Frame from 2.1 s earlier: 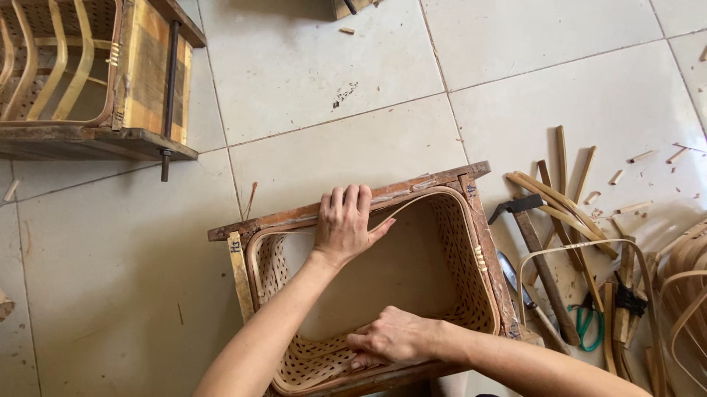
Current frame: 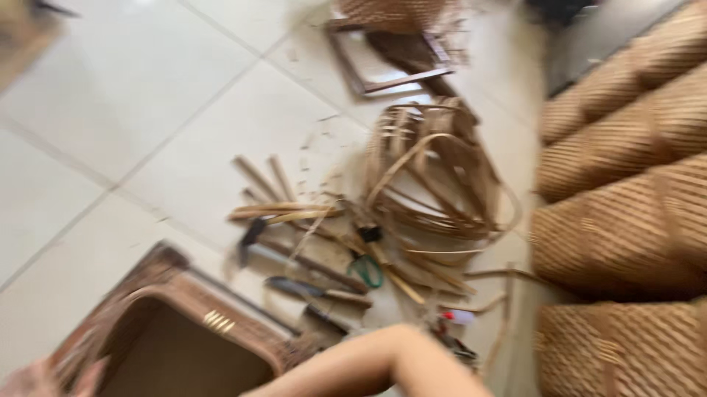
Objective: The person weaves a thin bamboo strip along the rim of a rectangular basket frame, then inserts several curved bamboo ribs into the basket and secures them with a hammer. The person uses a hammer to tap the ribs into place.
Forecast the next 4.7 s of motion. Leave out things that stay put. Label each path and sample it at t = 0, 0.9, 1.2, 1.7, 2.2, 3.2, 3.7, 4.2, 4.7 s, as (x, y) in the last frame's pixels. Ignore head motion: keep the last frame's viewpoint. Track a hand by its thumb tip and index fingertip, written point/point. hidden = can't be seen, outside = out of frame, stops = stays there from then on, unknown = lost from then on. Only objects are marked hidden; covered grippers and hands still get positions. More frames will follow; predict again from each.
woven basket in rectangular wooden frame: (177, 342) outside (183, 381) (189, 381) (184, 376) (190, 387) (180, 386) (188, 374) outside
thin bamboo rim strip: hidden (110, 354) (110, 353) (114, 356) (111, 350) (118, 353) (127, 328) (133, 315) (107, 353)
left hand: (117, 352)/(45, 328) outside outside outside outside outside (148, 307)/(106, 309) (150, 300)/(105, 304) outside
right hand: outside/(260, 394) outside outside outside outside outside outside outside (186, 388)/(184, 380)

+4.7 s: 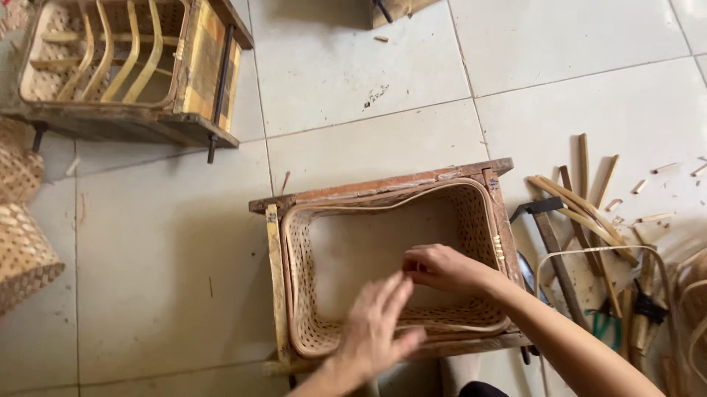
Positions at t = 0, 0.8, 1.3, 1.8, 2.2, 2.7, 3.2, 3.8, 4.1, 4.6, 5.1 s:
woven basket in rectangular wooden frame: (392, 268) (412, 270) (412, 268) (351, 227) (339, 222) (366, 273) (365, 261) (373, 280) (372, 299) (370, 301) (305, 329)
curved bamboo rib: hidden hidden hidden hidden hidden hidden (570, 222) (572, 195) (488, 229) (354, 283) (393, 266)
thin bamboo rim strip: (389, 207) (400, 212) (403, 208) (408, 238) (408, 238) (408, 238) (408, 238) (408, 238) (408, 238) (429, 249) hidden
left hand: (423, 329)/(405, 280) (443, 367)/(427, 329) (448, 362)/(426, 332) (340, 323)/(358, 277) (380, 345)/(394, 312) (423, 385)/(423, 344) (434, 343)/(429, 325) (439, 379)/(437, 357) (274, 228)/(296, 233) (284, 229)/(299, 236) (418, 296)/(420, 278)
right hand: (410, 277)/(408, 269) (303, 270)/(310, 277) (299, 273)/(304, 282) (620, 276)/(619, 273) (597, 226)/(603, 226) (607, 203)/(619, 203) (558, 189)/(556, 180) (543, 154)/(554, 144) (478, 150)/(478, 139) (304, 204)/(319, 221) (288, 176)/(306, 177)

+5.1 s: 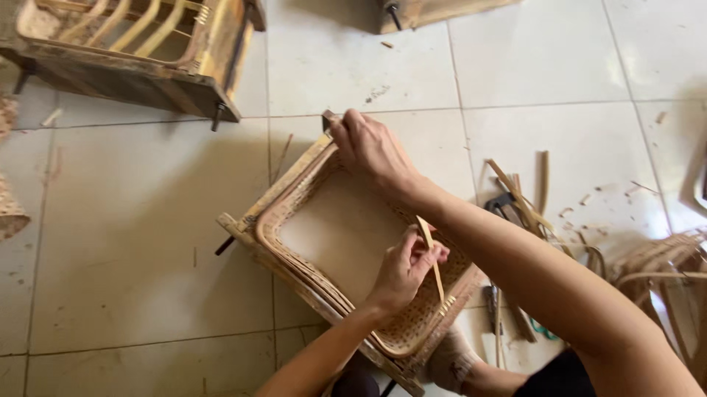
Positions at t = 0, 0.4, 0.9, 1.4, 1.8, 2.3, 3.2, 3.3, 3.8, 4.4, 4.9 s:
woven basket in rectangular wooden frame: (356, 251) (356, 251) (356, 251) (356, 251) (356, 251) (356, 251) (398, 241) (402, 239) (369, 243) (372, 229) (397, 245)
curved bamboo rib: (418, 218) (441, 243) (431, 267) (420, 256) (435, 274) (436, 269) (433, 204) (432, 204) (423, 203) (400, 198) (400, 198)
curved bamboo rib: (542, 187) (542, 187) (542, 187) (542, 187) (542, 187) (542, 187) (542, 187) (542, 187) (542, 187) (571, 172) (629, 156)
thin bamboo rim strip: hidden hidden hidden (411, 190) (411, 190) (410, 192) (409, 196) (412, 195) (427, 204) stops
left hand: (433, 249)/(432, 236) (444, 253)/(443, 246) (431, 249)/(429, 247) (424, 253)/(422, 239) (426, 253)/(423, 244) (426, 248)/(428, 228) (432, 226)/(426, 228) (430, 226)/(426, 230) (438, 297)/(433, 291) (422, 317)/(415, 301) (427, 291)/(420, 257)
right hand: (336, 126)/(347, 132) (359, 129)/(371, 135) (351, 171)/(349, 161) (349, 189)/(346, 179) (349, 186)/(348, 175) (347, 179)/(347, 169) (426, 214)/(423, 175) (425, 216)/(424, 177) (405, 233)/(406, 245) (532, 170)/(526, 166) (604, 146)/(610, 140)

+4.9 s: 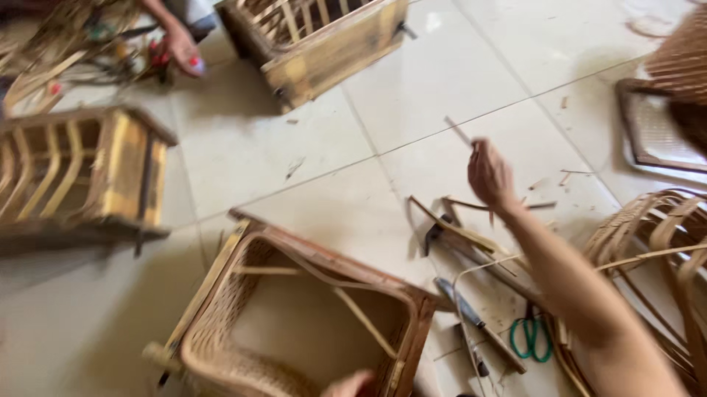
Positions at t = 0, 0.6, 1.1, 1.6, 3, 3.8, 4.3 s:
woven basket in rectangular wooden frame: (298, 329) (255, 357) (255, 357) (255, 357) (255, 357) (255, 357) (297, 320)
curved bamboo rib: (486, 160) (286, 330) (287, 340) (317, 332) (315, 324) (311, 320) (314, 281)
left hand: (353, 358)/(343, 322) (334, 346)/(341, 335) (323, 343)/(326, 336) (323, 328)/(324, 329) (325, 332)/(326, 334) (333, 323)/(333, 327) outside/(304, 367)
right hand: (467, 156)/(469, 150) (189, 273)/(209, 263) (176, 280)/(198, 272) (242, 284)/(239, 270) (264, 303)/(254, 286) (319, 309)/(311, 296) (427, 348)/(422, 341)

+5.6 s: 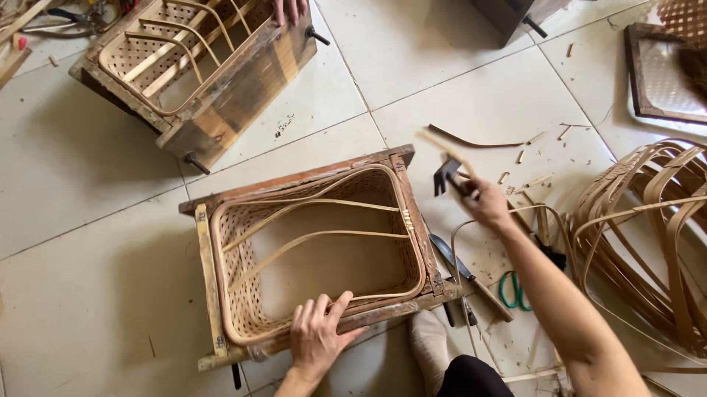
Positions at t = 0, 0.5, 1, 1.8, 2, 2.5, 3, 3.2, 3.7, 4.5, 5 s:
woven basket in rectangular wooden frame: (320, 254) (320, 269) (304, 278) (372, 238) (372, 238) (315, 283) (326, 295) (334, 288) (322, 292) (330, 283) (331, 278)
hammer with wooden handle: (481, 204) (516, 235) (457, 303) (528, 354) (550, 298) (423, 224) (280, 287) (211, 304) (200, 341) (342, 341) (482, 245)
thin bamboo rim strip: (307, 198) (307, 198) (307, 198) (316, 202) (318, 203) (323, 205) (287, 245) (287, 245) (287, 245) (287, 245) (291, 239)
left hand: (364, 332)/(347, 292) (375, 337)/(357, 301) (381, 334)/(362, 296) (396, 265)/(379, 247) (360, 274)/(347, 244) (329, 212)/(310, 185) (241, 309)/(196, 295) (250, 339)/(232, 321) (247, 359)/(231, 322) (264, 381)/(267, 375) (264, 386)/(265, 378)
right hand: (465, 200)/(463, 190) (505, 200)/(502, 200) (467, 265)/(473, 260) (431, 327)/(420, 308) (470, 273)/(469, 261) (411, 202)/(410, 187) (318, 253)/(305, 230) (257, 267)/(240, 238) (244, 308)/(227, 279) (363, 327)/(344, 298) (471, 241)/(483, 230)

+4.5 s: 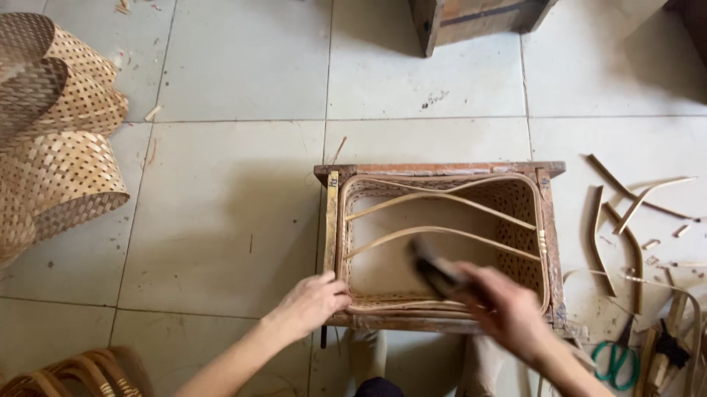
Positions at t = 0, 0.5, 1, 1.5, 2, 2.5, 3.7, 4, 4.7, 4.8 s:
woven basket in rectangular wooden frame: (442, 247) (443, 243) (444, 243) (443, 243) (443, 244) (447, 245) (425, 243) (424, 235) (434, 243) (433, 242)
hammer with wooden handle: (486, 296) (598, 283) (587, 288) (587, 288) (587, 288) (587, 288) (644, 286) (649, 320) (638, 284) (627, 274)
left hand: (345, 303)/(347, 300) (342, 307)/(345, 301) (340, 304)/(344, 297) (337, 302)/(343, 295) (340, 285)/(339, 287) (343, 283)/(339, 286) (448, 328)/(439, 289) (450, 324)/(440, 285) (387, 200)/(385, 193) (381, 202)/(383, 195)
right hand: (469, 299)/(464, 265) (581, 274)/(599, 269) (447, 296)/(438, 286) (431, 298)/(425, 292) (429, 302)/(426, 297) (433, 298)/(430, 295) (599, 276)/(600, 260) (578, 311)/(523, 279) (597, 267)/(566, 221) (588, 264)/(566, 219)

